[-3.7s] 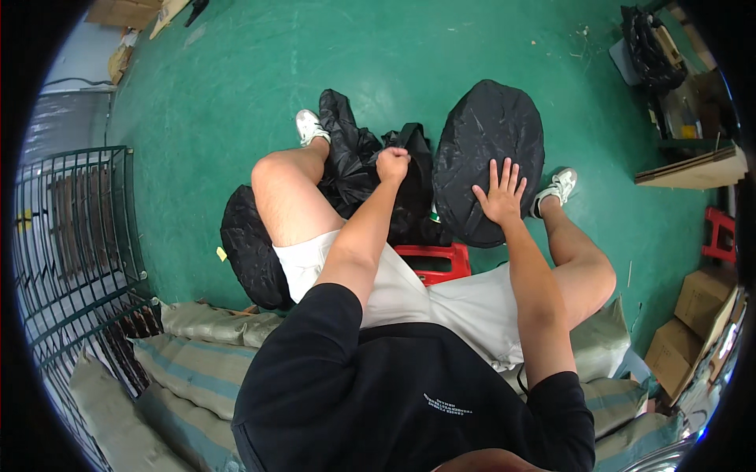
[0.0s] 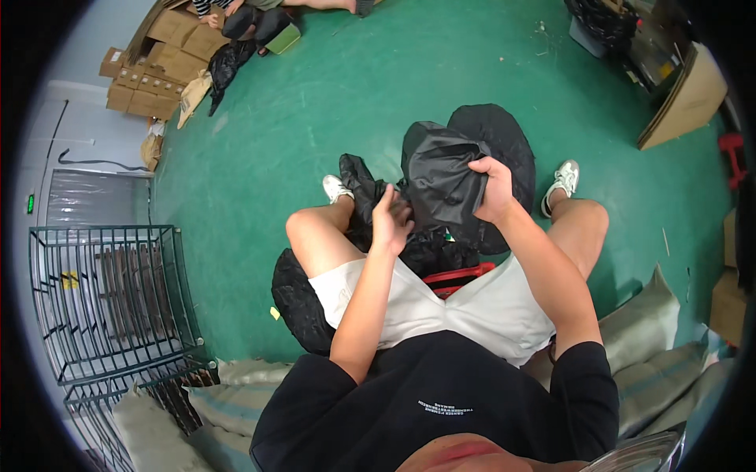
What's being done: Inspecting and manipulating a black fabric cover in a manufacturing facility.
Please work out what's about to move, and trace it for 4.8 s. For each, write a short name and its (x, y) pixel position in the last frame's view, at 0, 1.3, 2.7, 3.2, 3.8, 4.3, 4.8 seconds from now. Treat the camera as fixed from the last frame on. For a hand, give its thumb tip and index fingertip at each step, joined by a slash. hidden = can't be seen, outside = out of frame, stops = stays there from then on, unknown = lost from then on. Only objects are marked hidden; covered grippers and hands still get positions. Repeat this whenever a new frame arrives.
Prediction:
black fabric cover: (443, 179) (469, 176) (404, 188) (409, 189) (427, 212) (455, 193) (453, 171)
left hand: (388, 187)/(402, 190) (445, 234)/(437, 198) (357, 167)/(381, 158) (331, 160)/(358, 164) (338, 170)/(366, 162) (361, 192)/(401, 178) (367, 220)/(395, 180)
right hand: (476, 161)/(444, 157) (502, 148)/(466, 144) (436, 163)/(430, 154) (475, 143)/(467, 146) (502, 169)/(449, 177) (542, 153)/(467, 125) (550, 116)/(499, 103)

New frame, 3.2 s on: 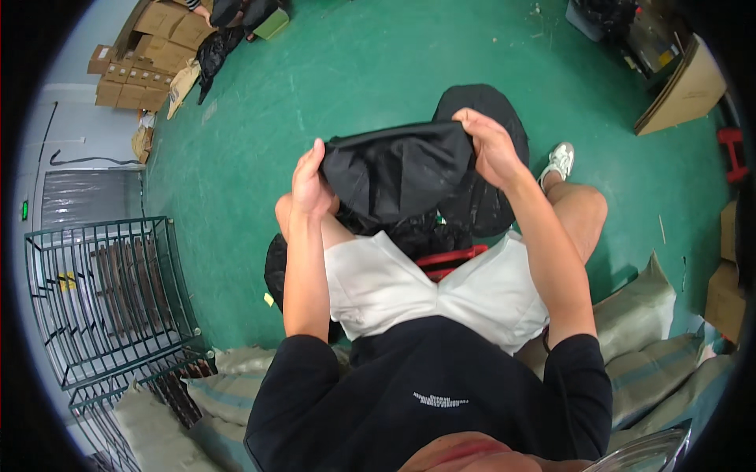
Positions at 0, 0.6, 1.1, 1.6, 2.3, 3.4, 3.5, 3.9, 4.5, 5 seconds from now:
black fabric cover: (396, 171) (414, 194) (443, 174) (441, 152) (418, 141) (423, 167) (428, 169) (471, 50) (475, 132) (476, 154)
left hand: (316, 143)/(343, 146) (322, 153)/(351, 143) (346, 175)/(388, 160) (353, 203)/(381, 162) (342, 168)/(362, 137) (344, 155)/(367, 135) (350, 148)/(379, 131) (404, 22)/(424, 20) (440, 134)/(438, 142) (447, 179)/(443, 193)
right hand: (465, 123)/(457, 126) (493, 150)/(437, 158) (535, 134)/(456, 104) (544, 96)/(490, 81) (493, 105)/(464, 113) (473, 155)/(457, 138) (481, 153)/(469, 139) (528, 24)/(515, 18) (518, 140)/(519, 149) (521, 193)/(523, 199)

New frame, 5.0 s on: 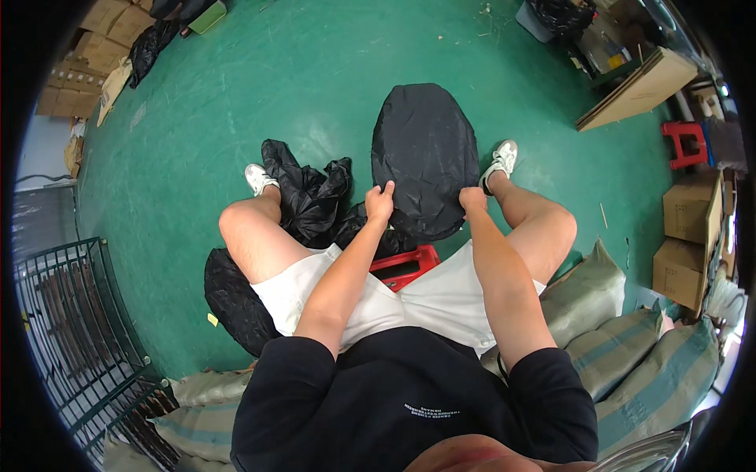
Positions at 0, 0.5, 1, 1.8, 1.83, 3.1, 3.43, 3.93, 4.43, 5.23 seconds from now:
black fabric cover: hidden hidden (361, 226) (332, 182) (335, 169) (389, 212) (364, 171) (380, 162) (380, 179) (373, 194)
left hand: (391, 183)/(387, 197) (388, 215)/(385, 216) (396, 255)/(396, 245) (329, 176)/(324, 184) (328, 171)/(329, 180) (373, 186)/(382, 184) (339, 186)/(354, 167) (362, 173)/(340, 165) (311, 165)/(327, 164) (354, 172)/(366, 192)
right hand: (466, 192)/(468, 198) (462, 195)/(466, 193) (450, 185)/(451, 174) (401, 198)/(398, 170) (396, 202)/(392, 166) (433, 249)/(413, 258) (398, 178)/(395, 164) (399, 153)/(388, 145) (389, 169)/(422, 113) (384, 189)/(382, 149)

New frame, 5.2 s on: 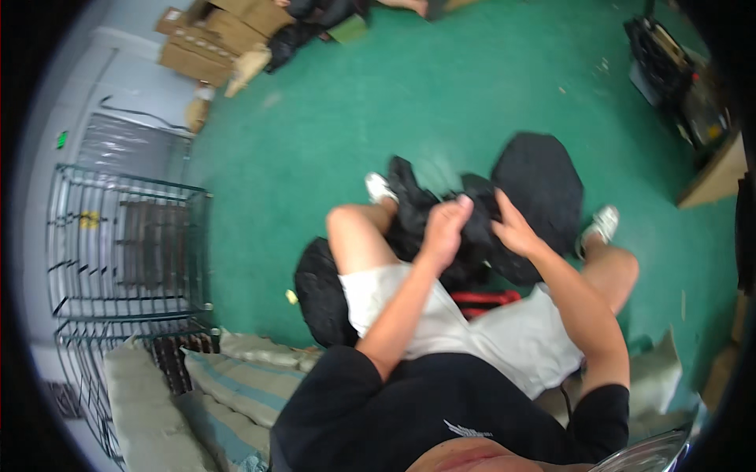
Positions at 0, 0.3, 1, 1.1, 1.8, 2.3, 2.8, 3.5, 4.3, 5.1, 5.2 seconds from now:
black fabric cover: (476, 224) (488, 226) (481, 220) (480, 227) (502, 215) (478, 228) (487, 214) (509, 212) (492, 206) (503, 242) (506, 243)
left hand: (464, 200)/(470, 220) (472, 203)/(481, 225) (414, 190)/(445, 197) (417, 194)/(461, 200) (458, 214)/(464, 204) (424, 187)/(455, 183) (415, 167)/(444, 173) (424, 175)/(448, 165) (420, 190)/(428, 168) (434, 180)/(450, 192) (433, 173)/(455, 183)
right hand: (487, 223)/(494, 188) (498, 209)/(497, 201) (532, 198)/(518, 187) (525, 196)/(513, 189) (525, 176)/(516, 182) (510, 198)/(511, 206) (539, 186)/(525, 195) (614, 193)/(553, 176) (591, 189)/(554, 182) (553, 246)/(524, 225) (568, 253)/(525, 223)

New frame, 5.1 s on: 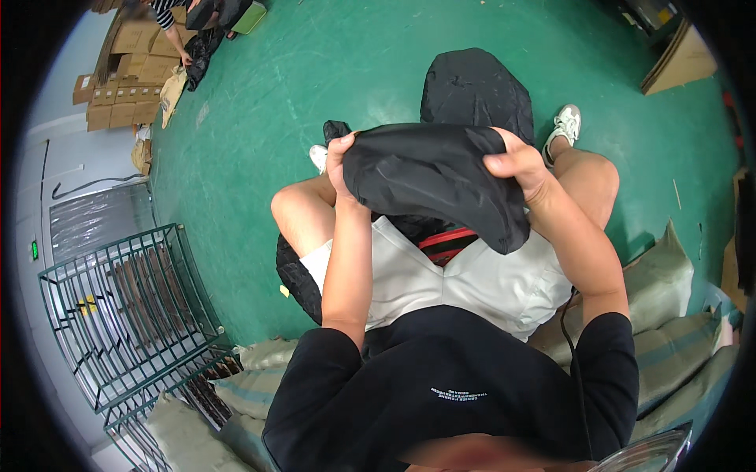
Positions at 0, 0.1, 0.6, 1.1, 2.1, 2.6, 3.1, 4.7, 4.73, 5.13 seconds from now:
black fabric cover: (435, 179) (439, 179) (401, 147) (449, 124) (448, 123) (469, 1) (474, 88) (474, 131) stops
left hand: (343, 138)/(360, 144) (341, 131)/(363, 132) (306, 146)/(325, 121) (345, 152)/(386, 126) (385, 117)/(403, 88) outside (443, 96)/(438, 102) (453, 174)/(445, 180) (453, 175)/(445, 181) (450, 195)/(442, 194)
right hand: (491, 167)/(451, 153) (512, 172)/(452, 150) (484, 159)/(450, 136) (551, 85)/(505, 68) (522, 85)/(512, 76) outside (522, 96)/(527, 100) (530, 174)/(531, 179) (532, 174)/(534, 179) (520, 108)/(522, 108)

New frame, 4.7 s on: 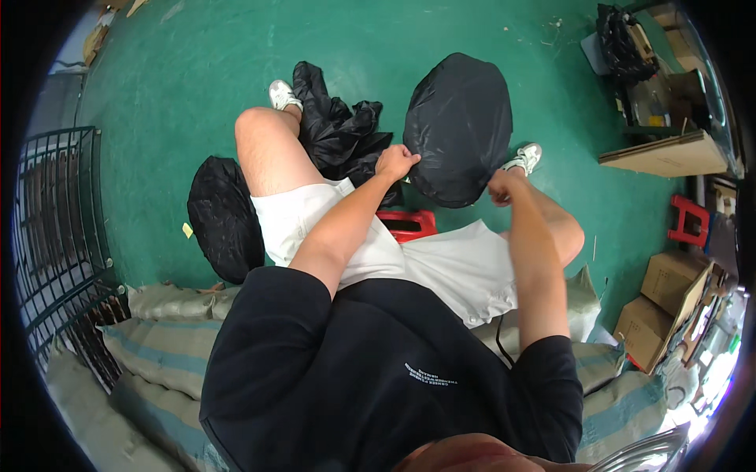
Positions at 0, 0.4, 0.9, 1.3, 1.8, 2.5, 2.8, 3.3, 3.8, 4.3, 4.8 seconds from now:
black fabric cover: hidden hidden (368, 166) (370, 168) (368, 157) (383, 133) (382, 100) (392, 108) (401, 110) (401, 96) (450, 117)
left hand: (417, 160)/(406, 162) (407, 178)/(395, 174) (361, 201)/(361, 179) (360, 194)/(352, 179) (358, 171)/(345, 170) (371, 98)/(363, 103) (358, 65)/(363, 60) (364, 76)/(395, 73) (385, 72)/(399, 71) (344, 45)/(362, 53) (387, 97)/(398, 95)
right hand: (488, 187)/(489, 191) (515, 132)/(515, 132) (489, 131)/(493, 120) (485, 129)/(489, 117) (481, 135)/(482, 125) (424, 159)/(410, 138) (426, 141)/(418, 108) (419, 127)/(453, 77) (438, 105)/(436, 94) (467, 83)/(450, 81) (507, 88)/(500, 82)

